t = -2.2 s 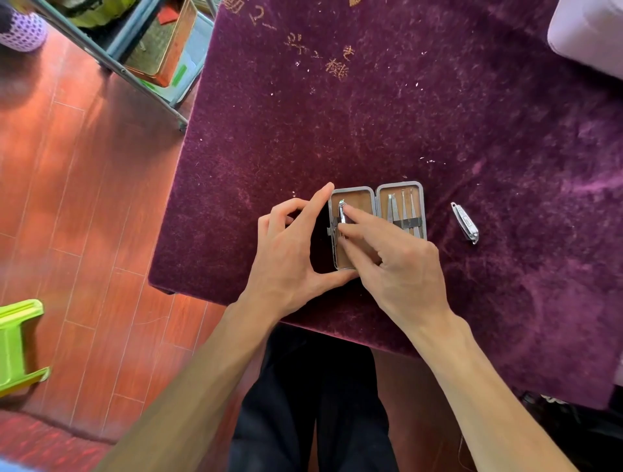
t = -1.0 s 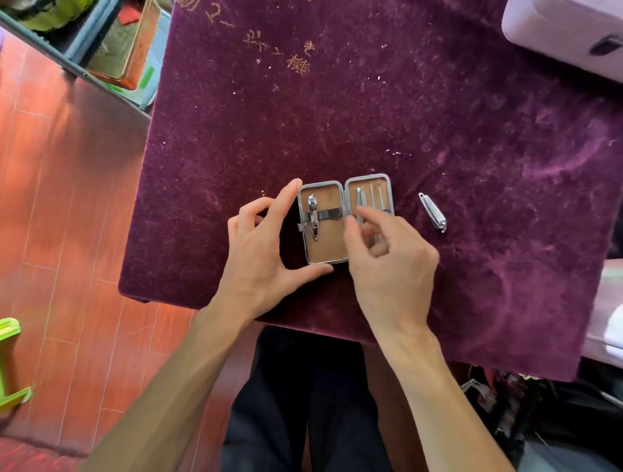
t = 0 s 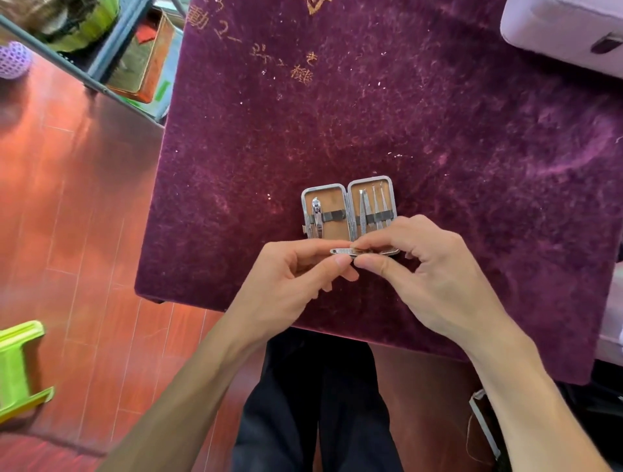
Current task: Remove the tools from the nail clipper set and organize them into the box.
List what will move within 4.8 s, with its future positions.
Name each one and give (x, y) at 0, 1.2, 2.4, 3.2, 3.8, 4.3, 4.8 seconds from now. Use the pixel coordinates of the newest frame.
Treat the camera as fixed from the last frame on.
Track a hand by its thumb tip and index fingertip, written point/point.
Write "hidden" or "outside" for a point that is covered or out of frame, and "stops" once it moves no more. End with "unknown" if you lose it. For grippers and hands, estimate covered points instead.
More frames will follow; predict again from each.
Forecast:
silver slanted nail clipper: (350, 253) (330, 238) (341, 182) (335, 200) (338, 218) stops
left hand: (342, 255)/(359, 246) (313, 234)/(318, 250) (334, 237)/(309, 186) (329, 216)/(312, 183) (331, 215)/(312, 184) (335, 216)/(314, 186) (328, 218)/(312, 186)
right hand: (360, 262)/(354, 250) (344, 240)/(344, 230) (354, 150)/(342, 155) (342, 170)/(333, 175) (343, 188)/(332, 190) (348, 202)/(340, 201) (347, 231)/(345, 224)

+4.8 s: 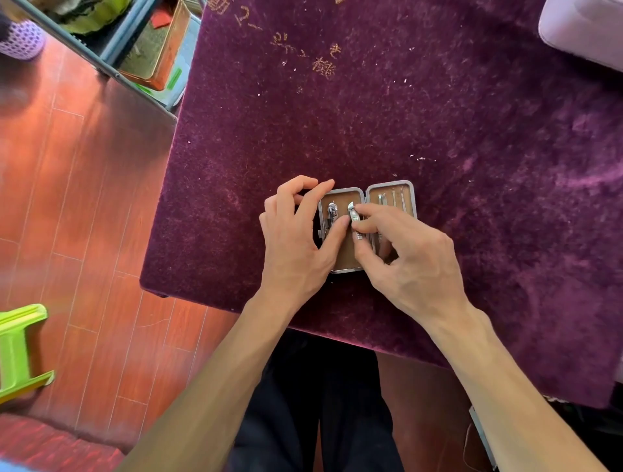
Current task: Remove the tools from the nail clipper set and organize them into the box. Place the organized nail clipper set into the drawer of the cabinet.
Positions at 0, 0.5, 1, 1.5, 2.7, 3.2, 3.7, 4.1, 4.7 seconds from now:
brown manicure case: (368, 227) (368, 226) (367, 226) (368, 227) (369, 227) (370, 227) (372, 226) (382, 226) (386, 224)
left hand: (344, 219)/(329, 185) (338, 218)/(327, 184) (343, 219)/(345, 201) (347, 221)/(347, 201) (351, 225)/(348, 202) (316, 221)/(299, 190) (322, 229)/(325, 216) (359, 221)/(358, 207) (374, 231)/(347, 195)
right hand: (364, 235)/(362, 226) (356, 245)/(365, 225) (350, 230)/(358, 222) (353, 227)/(354, 236) (380, 236)/(382, 213) (444, 227)/(443, 212) (423, 229)/(416, 219) (410, 235)/(411, 209) (393, 243)/(390, 208)

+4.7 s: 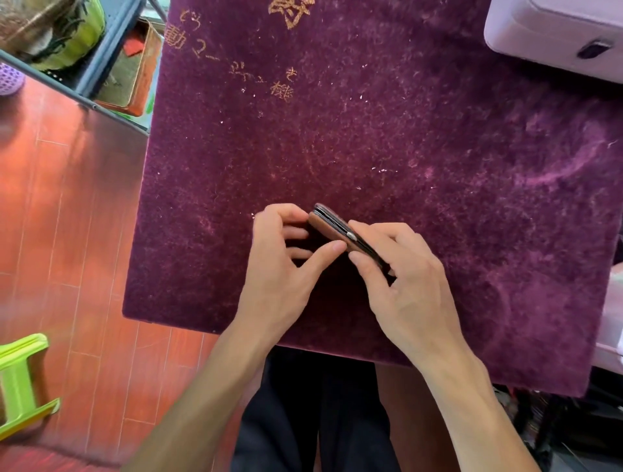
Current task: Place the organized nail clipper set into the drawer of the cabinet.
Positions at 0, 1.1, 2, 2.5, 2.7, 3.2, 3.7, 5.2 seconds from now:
brown manicure case: (349, 239) (349, 254) hidden hidden hidden hidden hidden outside
left hand: (338, 247)/(310, 214) (322, 263)/(316, 229) outside outside outside outside outside outside
right hand: (358, 257)/(353, 223) (347, 266)/(353, 251) unknown

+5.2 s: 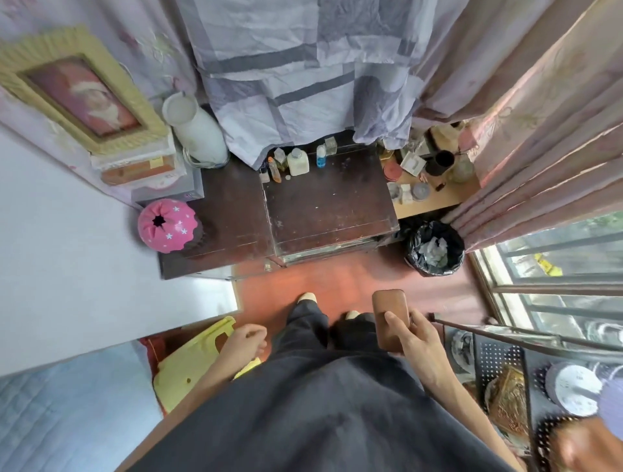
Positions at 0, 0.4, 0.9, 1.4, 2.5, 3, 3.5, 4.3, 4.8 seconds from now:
brown manicure case: (391, 319) (407, 297) (420, 303) (379, 291) (357, 289) (361, 287) (362, 293) (333, 269) (330, 273)
dark wooden cabinet drawer: hidden hidden hidden hidden (333, 260) (330, 261) (332, 271) (336, 279) (336, 281)
left hand: (263, 335)/(267, 336) (311, 326)/(314, 326) (352, 360)/(357, 359) (345, 295)/(350, 295) (312, 265)/(322, 262) (311, 266)/(323, 262) (314, 280)/(326, 273) (317, 289)/(328, 284) (317, 289)/(327, 284)
right hand: (387, 315)/(385, 321) (404, 293)/(402, 299) (417, 299)/(412, 301) (378, 287)/(373, 289) (357, 285)/(352, 284) (360, 284)/(356, 282) (360, 290)/(358, 285) (332, 266)/(330, 263) (330, 268)/(330, 268)

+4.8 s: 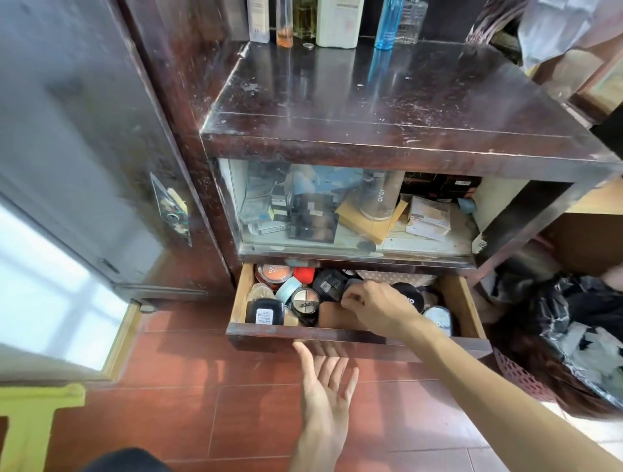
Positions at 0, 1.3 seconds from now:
dark wooden cabinet drawer: (357, 339) (359, 323)
left hand: (299, 342)/(327, 350) (255, 327)/(274, 336)
right hand: (347, 300)/(346, 306) (428, 340)/(436, 356)

